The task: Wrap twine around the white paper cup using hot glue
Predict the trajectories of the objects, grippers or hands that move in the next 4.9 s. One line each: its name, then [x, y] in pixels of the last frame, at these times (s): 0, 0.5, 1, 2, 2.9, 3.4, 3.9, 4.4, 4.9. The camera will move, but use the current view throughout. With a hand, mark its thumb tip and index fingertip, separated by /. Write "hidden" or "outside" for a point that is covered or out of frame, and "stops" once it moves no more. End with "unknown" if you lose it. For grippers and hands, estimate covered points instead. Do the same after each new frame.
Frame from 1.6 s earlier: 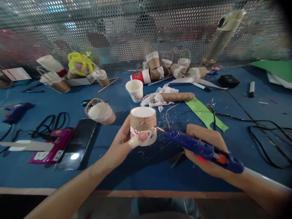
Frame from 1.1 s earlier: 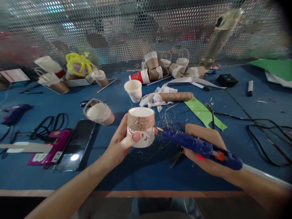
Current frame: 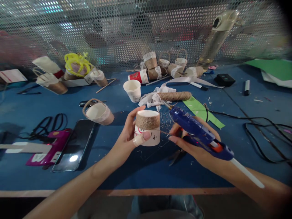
white paper cup partly wrapped in twine: [147, 128] [151, 131] [153, 133] [155, 134] [145, 129] [142, 130] stops
blue hot glue gun: [197, 132] [195, 124] [192, 123] [187, 126] [243, 124] [216, 129] [205, 145] [202, 154] [199, 149]
spool of jute twine: [174, 96] [174, 96] [174, 96] [174, 96] [173, 102] [175, 102] stops
left hand: [149, 133]/[144, 109] [151, 135]/[148, 113] [154, 137]/[151, 114] [162, 146]/[156, 115] [146, 134]/[151, 117] [137, 134]/[147, 117] [136, 134]/[146, 116] [137, 136]/[143, 114] [135, 133]/[142, 112]
right hand: [171, 138]/[178, 135] [172, 130]/[181, 136] [170, 131]/[181, 135] [169, 134]/[178, 132] [193, 123]/[207, 130] [186, 137]/[185, 132] [183, 144]/[194, 152] [183, 146]/[196, 153] [183, 146]/[196, 150]

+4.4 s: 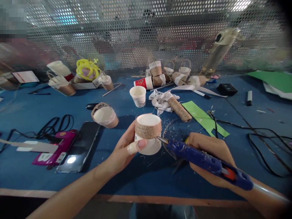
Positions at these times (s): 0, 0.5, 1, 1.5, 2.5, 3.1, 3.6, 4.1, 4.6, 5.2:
white paper cup partly wrapped in twine: [148, 134] [147, 133] [146, 133] [147, 133] [158, 139] [159, 140] [159, 140] [156, 132] [152, 134] [150, 132]
blue hot glue gun: [206, 162] [204, 157] [202, 156] [207, 142] [197, 135] [196, 134] [192, 134] [193, 136] [199, 142] [204, 155]
left hand: [144, 140]/[149, 119] [142, 138]/[147, 117] [142, 135]/[146, 113] [143, 134]/[147, 120] [159, 146]/[158, 125] [159, 147]/[160, 126] [167, 156]/[162, 125] [151, 134]/[159, 123] [152, 140]/[157, 125] [147, 136]/[152, 121]
right hand: [187, 153]/[200, 161] [187, 153]/[200, 158] [185, 153]/[200, 157] [188, 141]/[196, 149] [174, 140]/[185, 143] [174, 141]/[185, 142] [172, 143]/[183, 141] [172, 143]/[180, 143] [180, 143]/[183, 141] [185, 153]/[194, 158]

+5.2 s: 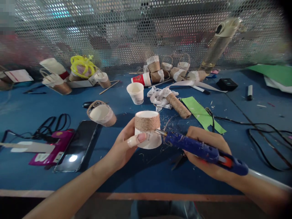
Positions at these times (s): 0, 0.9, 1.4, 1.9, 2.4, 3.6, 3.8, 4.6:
white paper cup partly wrapped in twine: [148, 130] [145, 126] [148, 130] [155, 132] [157, 135] [157, 136] [157, 138] [148, 131]
blue hot glue gun: [203, 151] [200, 150] [201, 126] [197, 137] [196, 130] [193, 129] [191, 129] [200, 136]
left hand: [144, 134]/[150, 118] [145, 133]/[143, 117] [147, 134]/[148, 118] [161, 141]/[152, 122] [160, 145]/[155, 125] [157, 142]/[160, 124] [162, 151]/[163, 125] [147, 135]/[154, 122]
right hand: [184, 150]/[193, 155] [185, 146]/[198, 152] [182, 130]/[192, 137] [172, 144]/[178, 138] [173, 137]/[183, 138] [172, 136]/[181, 136] [170, 142]/[181, 137] [183, 136]/[196, 144]

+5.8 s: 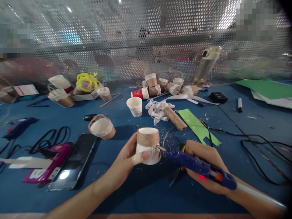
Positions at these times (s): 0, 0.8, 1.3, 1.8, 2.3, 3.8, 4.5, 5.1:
white paper cup partly wrapped in twine: [148, 145] [147, 145] [151, 146] [155, 148] [158, 151] [146, 143] stops
blue hot glue gun: [198, 166] [198, 164] [197, 147] [196, 146] [191, 142] [201, 163] [199, 170] [199, 165]
left hand: [148, 150]/[150, 133] [147, 151]/[147, 132] [154, 153]/[150, 135] [161, 156]/[154, 136] [162, 162]/[157, 138] [143, 151]/[148, 134] stops
right hand: [186, 164]/[198, 166] [185, 161]/[200, 165] [175, 155]/[178, 145] [174, 151]/[181, 152] [172, 150]/[181, 149] [181, 162]/[192, 167] [185, 164]/[197, 169] [185, 164]/[195, 169]

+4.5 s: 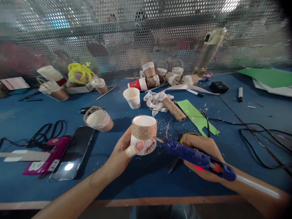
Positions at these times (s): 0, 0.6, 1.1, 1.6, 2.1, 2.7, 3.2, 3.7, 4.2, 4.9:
white paper cup partly wrapped in twine: [144, 134] [143, 134] [143, 134] [144, 134] [143, 134] [145, 134] [147, 135] [150, 135] [152, 136] [152, 139]
blue hot glue gun: [197, 158] [196, 153] [196, 152] [198, 156] [194, 149] [196, 152] [197, 150] [202, 134] [196, 135] [196, 129]
left hand: [142, 141]/[146, 124] [140, 140]/[146, 125] [138, 139]/[146, 126] [143, 140]/[147, 125] [140, 137]/[143, 121] [139, 133]/[150, 129] [138, 131]/[152, 126] [144, 133]/[152, 126] [150, 137]/[149, 119] [153, 142]/[149, 123]
right hand: [182, 153]/[194, 157] [182, 153]/[192, 157] [182, 154]/[193, 156] [183, 156]/[195, 158] [183, 152]/[191, 155] [182, 153]/[188, 157] [180, 152]/[187, 158] [179, 142]/[182, 140] [171, 146]/[182, 144] [174, 137]/[183, 139]

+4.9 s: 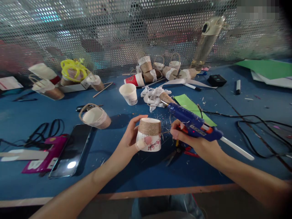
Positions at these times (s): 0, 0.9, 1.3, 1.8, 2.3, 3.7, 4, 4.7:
white paper cup partly wrapped in twine: [149, 134] [151, 137] [153, 138] [154, 138] [154, 135] [141, 128] stops
blue hot glue gun: [192, 122] [186, 125] [186, 125] [185, 127] [186, 127] [195, 146] [194, 148] [192, 149]
left hand: [150, 137]/[146, 118] [149, 140]/[149, 120] [149, 141]/[151, 121] [156, 148]/[157, 120] [152, 142]/[153, 119] [144, 137]/[138, 111] [147, 140]/[138, 111] [148, 139]/[138, 111]
right hand: [171, 131]/[179, 133] [167, 135]/[173, 135] [166, 140]/[176, 137] [166, 137]/[177, 133] [167, 137]/[174, 134] [179, 146]/[185, 149] [179, 147]/[191, 149] [182, 146]/[191, 148]

